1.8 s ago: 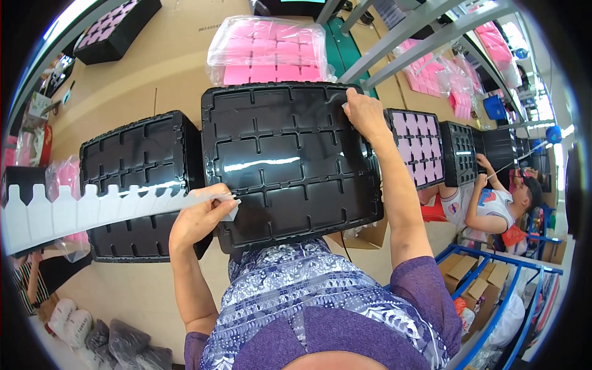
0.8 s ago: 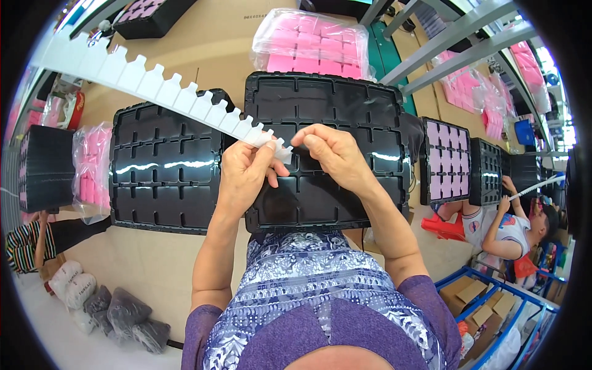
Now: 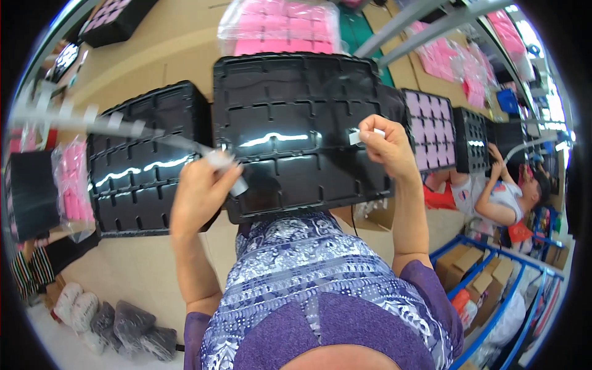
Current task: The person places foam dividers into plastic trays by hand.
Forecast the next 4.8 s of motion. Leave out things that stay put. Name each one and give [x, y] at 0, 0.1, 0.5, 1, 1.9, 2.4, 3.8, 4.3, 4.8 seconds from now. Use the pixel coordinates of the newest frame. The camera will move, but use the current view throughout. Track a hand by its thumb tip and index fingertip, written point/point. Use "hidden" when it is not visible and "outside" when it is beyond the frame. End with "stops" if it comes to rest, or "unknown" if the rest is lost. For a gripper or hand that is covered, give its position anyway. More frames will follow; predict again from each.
white notched adhesive strip: [125, 129] [129, 200] [130, 219] [137, 213] [124, 138] [132, 102] [131, 156] [129, 150] [131, 154]
small white adhesive tab: [356, 138] [374, 157] [368, 170] [366, 170] hidden hidden hidden hidden hidden
small white adhesive tab: hidden hidden hidden hidden hidden [264, 152] [259, 183] stops
left hand: [236, 169]/[226, 177] [233, 207]/[223, 208] [259, 210]/[252, 209] [266, 197]/[258, 197] [216, 157]/[227, 152] [256, 161]/[261, 154] [216, 181]/[211, 188] [213, 182]/[212, 181] [211, 182]/[211, 179]
right hand: [361, 134]/[363, 140] [380, 152]/[383, 157] [371, 168]/[379, 166] [371, 167]/[376, 168] [413, 195]/[415, 193] [270, 163]/[270, 153] [268, 178]/[269, 177] [261, 182]/[265, 175] [264, 176]/[266, 171]

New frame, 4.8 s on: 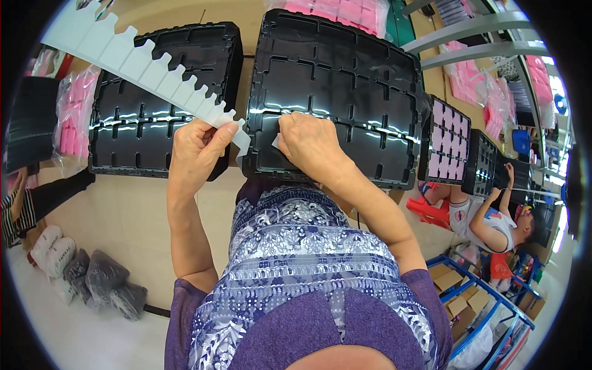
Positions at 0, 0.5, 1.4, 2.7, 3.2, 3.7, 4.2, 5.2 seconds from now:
white notched adhesive strip: [153, 76] [131, 90] [85, 62] stops
pink slotted foam sheet: [333, 11] [333, 11] [327, 7] outside outside outside [346, 56] [347, 91]
small white adhesive tab: [277, 142] [399, 148] hidden hidden hidden hidden hidden hidden
left hand: [233, 126]/[233, 124] [217, 129]/[219, 125] [282, 15]/[274, 19] outside outside outside [256, 65]/[262, 61] [242, 144]/[255, 134]
right hand: [286, 137]/[291, 132] [401, 148]/[402, 150] [328, 27]/[329, 24] [346, 10]/outside [387, 2]/[369, 23] [394, 5]/[373, 12] [399, 85]/[393, 74] [406, 153]/[412, 143]

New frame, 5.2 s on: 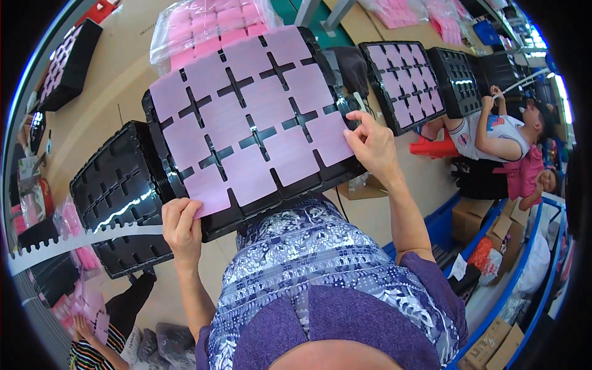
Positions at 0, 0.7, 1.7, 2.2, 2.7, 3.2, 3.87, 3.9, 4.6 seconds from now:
pink slotted foam sheet: [250, 116] [249, 129] [251, 129] [251, 129] [253, 127] [254, 128] [250, 130] [250, 131] [254, 129]
left hand: [194, 213]/[196, 204] [203, 225]/[203, 218] [206, 224]/[206, 217] [210, 222]/[211, 214] [207, 221]/[207, 213] [207, 219]/[207, 211] [204, 221]/[204, 215] [203, 221]/[204, 215] [208, 220]/[208, 214]
right hand: [349, 132]/[351, 117] [348, 149]/[349, 129] [350, 146]/[349, 130] [355, 143]/[353, 129] [352, 146]/[350, 133] [354, 146]/[352, 134] [345, 149]/[351, 143] [344, 150]/[350, 143] [353, 147]/[356, 141]

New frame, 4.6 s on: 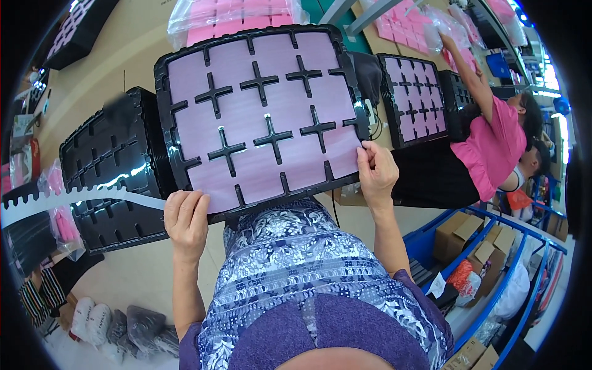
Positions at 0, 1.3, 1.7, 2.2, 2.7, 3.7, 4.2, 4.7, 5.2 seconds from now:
black plastic tray: [265, 119] [265, 119] [265, 119] [265, 119] [265, 119] [265, 119] [260, 118] [391, 96] [407, 105]
pink slotted foam sheet: [266, 115] [266, 114] [266, 113] [266, 112] [265, 112] [265, 112] [263, 116] [395, 98] [408, 105]
left hand: [202, 204]/[203, 197] [203, 202]/[205, 194] [200, 203]/[203, 195] [207, 206]/[211, 192] [212, 162]/[205, 141] [198, 155]/[169, 116] [179, 171]/[159, 156] [348, 130]/[359, 92] [380, 117]/[379, 90]
right hand: [361, 149]/[365, 145] [363, 147]/[365, 146] [361, 150]/[362, 147] [348, 180]/[355, 154] [352, 141]/[352, 116] [345, 113]/[351, 82] [353, 128]/[364, 123] [435, 132]/[437, 128] [439, 129]/[442, 130]

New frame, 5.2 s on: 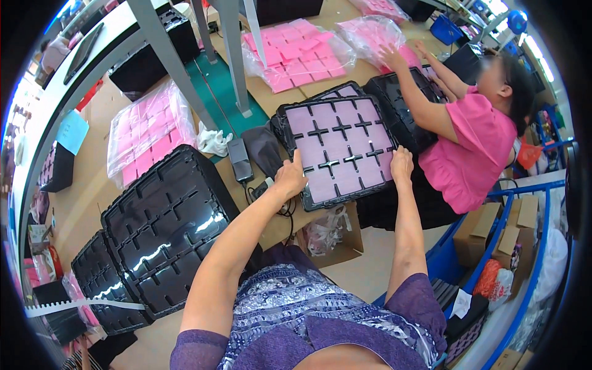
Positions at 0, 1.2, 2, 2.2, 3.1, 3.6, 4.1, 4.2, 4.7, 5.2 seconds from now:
white notched adhesive strip: [83, 302] [83, 302] [83, 302] [83, 302] [72, 302] [73, 297] [75, 291] [72, 295] [73, 287] [70, 284]
small white adhesive tab: hidden hidden hidden hidden hidden hidden [126, 288] [124, 295] [132, 208] [134, 206]
left hand: [307, 180]/[296, 151] [293, 171]/[266, 148] [189, 309]/[185, 300] [191, 312]/[187, 304] [114, 292]/[112, 288] [126, 294]/[124, 289] [123, 285]/[124, 280] [120, 285]/[121, 280] [128, 282]/[130, 277] [125, 280]/[127, 276]
right hand: [394, 151]/[399, 150] [374, 124]/[376, 115] [288, 119]/[280, 115] [276, 117]/[274, 115] [268, 135]/[268, 119] [128, 291]/[130, 285] [131, 293]/[127, 293] [132, 296]/[127, 296] [131, 208]/[135, 202] [134, 204]/[134, 199]

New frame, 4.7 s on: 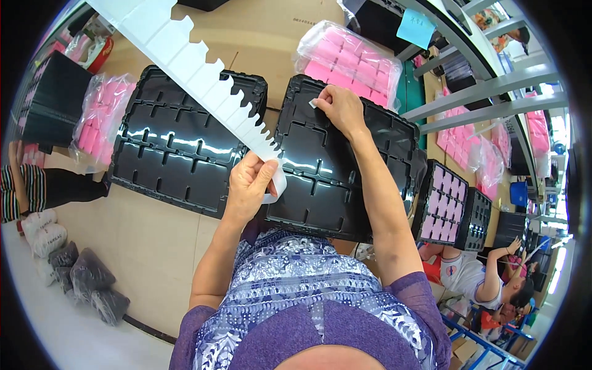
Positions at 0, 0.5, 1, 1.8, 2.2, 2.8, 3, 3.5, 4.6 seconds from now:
white notched adhesive strip: [204, 88] [199, 79] [226, 82] [219, 89] [223, 72] [231, 68] [219, 68] [221, 110] [250, 70]
small white adhesive tab: [314, 103] [314, 103] [318, 104] [344, 92] hidden hidden hidden hidden hidden
small white adhesive tab: hidden hidden hidden hidden hidden [287, 146] [299, 161] [398, 138] [391, 164]
left hand: [273, 161]/[277, 158] [275, 156]/[277, 154] [272, 163]/[272, 158] [266, 163]/[266, 157] [276, 143]/[283, 135] [282, 129]/[285, 136] [273, 136]/[270, 139] [273, 179]/[267, 183] [280, 158]/[281, 155]
right hand: [316, 103]/[322, 102] [316, 102]/[323, 99] [324, 103]/[329, 103] [345, 94]/[346, 99] [328, 137]/[328, 141] [295, 150]/[296, 151] [311, 155]/[315, 157] [399, 137]/[405, 141] [392, 156]/[393, 160]

